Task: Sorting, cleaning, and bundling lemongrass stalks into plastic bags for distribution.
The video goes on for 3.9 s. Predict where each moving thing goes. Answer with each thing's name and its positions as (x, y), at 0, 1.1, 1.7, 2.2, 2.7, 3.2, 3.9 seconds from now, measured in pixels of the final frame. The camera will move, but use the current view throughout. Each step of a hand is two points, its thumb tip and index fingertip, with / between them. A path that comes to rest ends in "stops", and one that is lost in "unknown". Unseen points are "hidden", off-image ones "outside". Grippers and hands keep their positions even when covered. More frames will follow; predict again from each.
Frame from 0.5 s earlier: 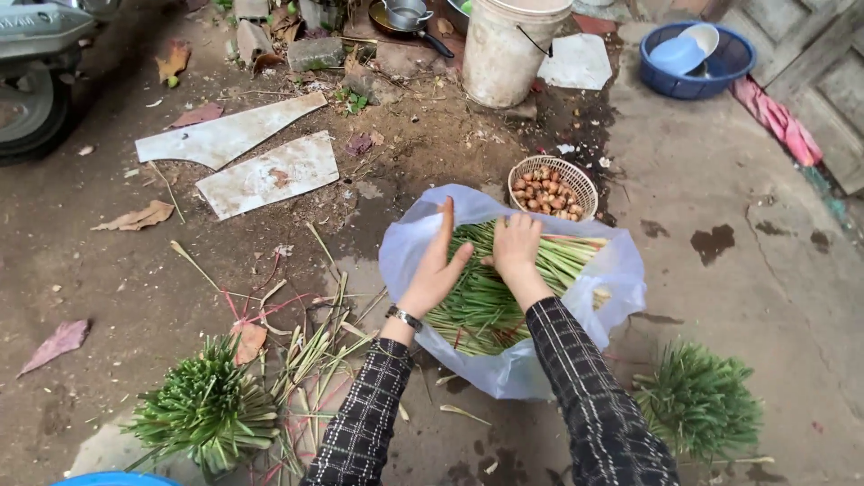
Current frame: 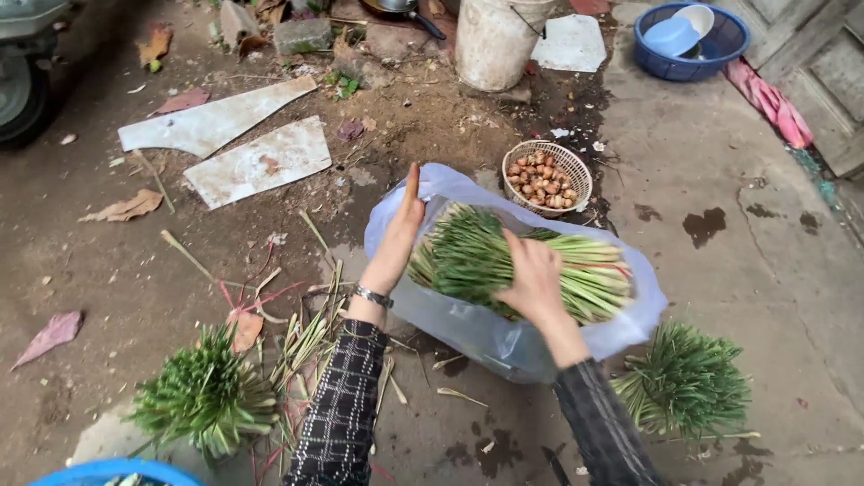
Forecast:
tied lemongrass bundle: (520, 265) (305, 275) stops
tied lemongrass bundle: hidden (513, 272) (492, 280) (485, 262) (715, 261) outside (763, 395)
translucent pale blue plastic bag: (510, 281) (515, 275) (489, 293) (488, 283) (461, 277) (433, 268) (474, 280)
left hand: (419, 200)/(415, 166) (443, 353)/(450, 333) (444, 318)/(447, 275) (424, 251)/(407, 240) (488, 316)/(491, 283) (410, 367)/(408, 340) (505, 402)/(529, 392)
right hand: (494, 291)/(507, 226) (331, 310)/(370, 259) (477, 312)/(494, 254) (504, 301)/(512, 253) (745, 263)/(731, 263) outside (752, 264)/(778, 253)

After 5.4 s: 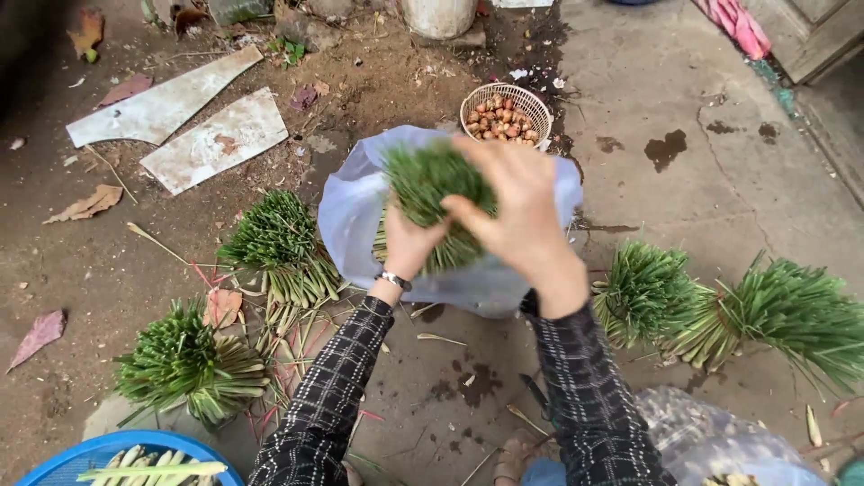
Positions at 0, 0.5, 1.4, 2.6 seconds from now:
tied lemongrass bundle: (435, 200) (175, 238) (283, 322) (283, 322)
tied lemongrass bundle: (450, 199) (450, 199) (463, 189) (828, 267)
translucent pale blue plastic bag: (445, 227) (466, 223) (447, 207) (447, 207)
left hand: (454, 218)/(421, 186) (239, 272)/(165, 219) (408, 309)/(404, 261) (359, 352)/(355, 319)
right hand: (447, 202)/(457, 149) (495, 293)/(505, 273) (468, 191)/(475, 162) (850, 319)/(851, 257)

